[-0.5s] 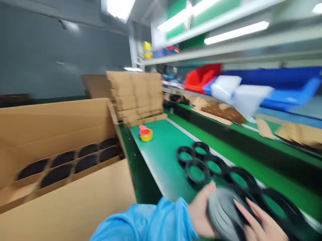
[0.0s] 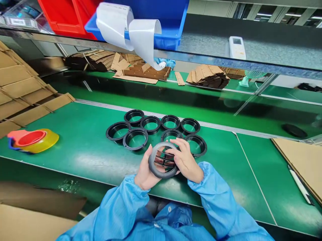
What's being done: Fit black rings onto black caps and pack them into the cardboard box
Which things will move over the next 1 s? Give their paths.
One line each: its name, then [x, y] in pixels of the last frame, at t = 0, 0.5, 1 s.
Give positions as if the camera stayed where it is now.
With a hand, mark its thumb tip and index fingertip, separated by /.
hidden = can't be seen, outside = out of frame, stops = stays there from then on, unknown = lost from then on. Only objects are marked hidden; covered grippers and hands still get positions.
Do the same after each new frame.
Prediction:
right hand: [175, 158]/[166, 153] [186, 153]/[174, 152] [187, 153]/[176, 151]

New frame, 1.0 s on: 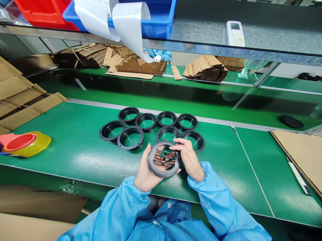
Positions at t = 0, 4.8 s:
black round vent cap: [164, 159] [196, 144]
left hand: [152, 145]/[167, 146] [195, 213]/[215, 199]

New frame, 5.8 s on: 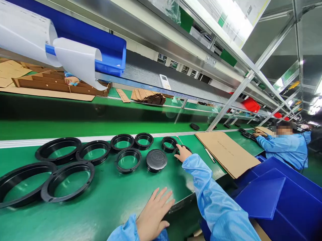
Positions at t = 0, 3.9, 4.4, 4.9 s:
black round vent cap: [195, 127] [191, 123] [181, 127] [157, 135]
right hand: [175, 156]/[177, 145] [190, 123]/[189, 124] unknown

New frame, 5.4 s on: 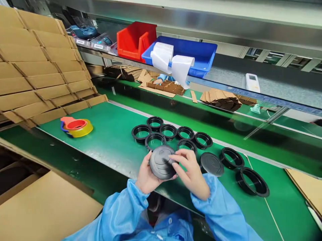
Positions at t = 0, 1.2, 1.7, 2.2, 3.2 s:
black round vent cap: [163, 163] [170, 172] [173, 173] [195, 156] [172, 165]
black flanged ring: [187, 147] [187, 147] [187, 147] [184, 150] [170, 174]
left hand: [153, 154]/[165, 156] [164, 156]/[175, 164] [169, 158]/[177, 165] [180, 151]/[176, 145] [157, 167]/[157, 165]
right hand: [174, 169]/[168, 163] [186, 164]/[174, 162] [168, 198]/[172, 166] [189, 165]/[199, 145] [166, 169]/[172, 149]

